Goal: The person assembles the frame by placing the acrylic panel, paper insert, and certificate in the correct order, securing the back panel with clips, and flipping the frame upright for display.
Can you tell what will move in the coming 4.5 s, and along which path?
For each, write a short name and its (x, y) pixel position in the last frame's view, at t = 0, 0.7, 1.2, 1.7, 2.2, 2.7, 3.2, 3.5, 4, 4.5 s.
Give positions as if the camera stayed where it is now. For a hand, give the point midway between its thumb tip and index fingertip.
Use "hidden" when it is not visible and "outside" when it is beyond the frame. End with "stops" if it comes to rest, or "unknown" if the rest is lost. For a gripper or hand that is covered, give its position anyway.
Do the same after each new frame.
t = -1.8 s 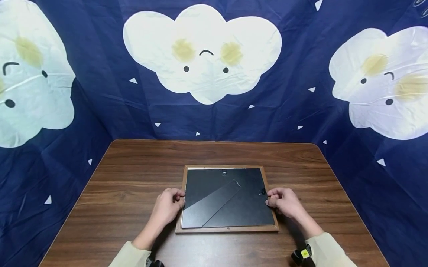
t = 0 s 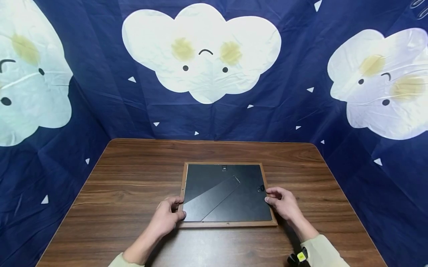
left hand: (178, 209) (176, 206) (177, 205) (173, 199) (172, 194) (172, 194) (172, 194) (172, 194) (173, 194) (174, 187)

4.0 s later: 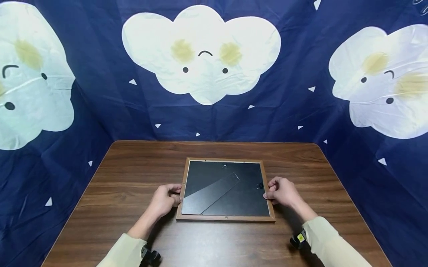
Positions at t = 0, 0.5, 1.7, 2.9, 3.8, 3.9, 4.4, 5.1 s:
left hand: (174, 195) (175, 189) (172, 183) (170, 189) stops
right hand: (262, 193) (262, 196) (261, 183) (248, 164) stops

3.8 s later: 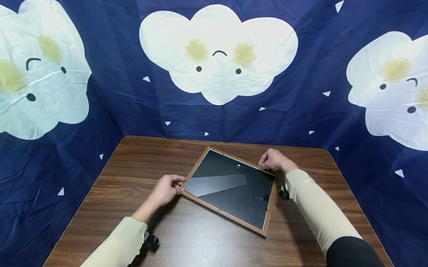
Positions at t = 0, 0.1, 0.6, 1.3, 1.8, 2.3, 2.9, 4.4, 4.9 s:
right hand: (255, 169) (255, 168) (255, 170) (255, 170) (246, 166) (228, 159) (218, 154) stops

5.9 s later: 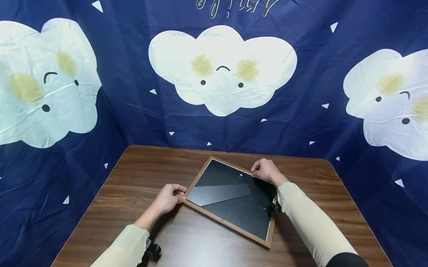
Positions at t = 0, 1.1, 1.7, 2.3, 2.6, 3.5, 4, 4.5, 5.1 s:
left hand: (179, 197) (180, 194) (190, 177) (189, 183) (187, 185) (190, 178) (190, 180) (190, 179) (186, 181)
right hand: (247, 175) (271, 185) (272, 189) (269, 184) (268, 182) (265, 176) (264, 174) (264, 176) (263, 184)

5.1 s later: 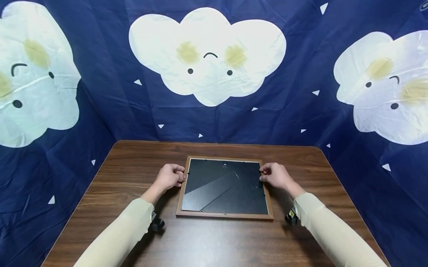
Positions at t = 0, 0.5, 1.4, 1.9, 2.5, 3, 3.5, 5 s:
left hand: (177, 175) (177, 181) (177, 186) stops
right hand: (255, 175) (252, 183) (245, 206) (246, 211) (248, 211) (248, 209) (247, 208) (219, 183)

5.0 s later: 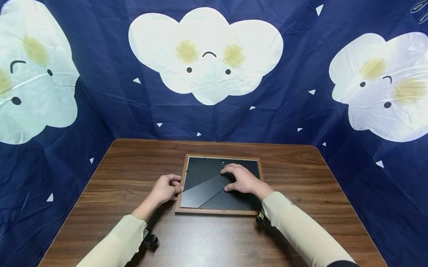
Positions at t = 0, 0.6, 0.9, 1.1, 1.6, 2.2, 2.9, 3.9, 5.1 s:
left hand: (176, 185) (176, 185) (176, 185) (175, 185) (175, 186) (175, 185) (175, 186) (192, 204) (195, 205)
right hand: (217, 181) (215, 183) (215, 183) (215, 183) (217, 179) (220, 175) (224, 172) stops

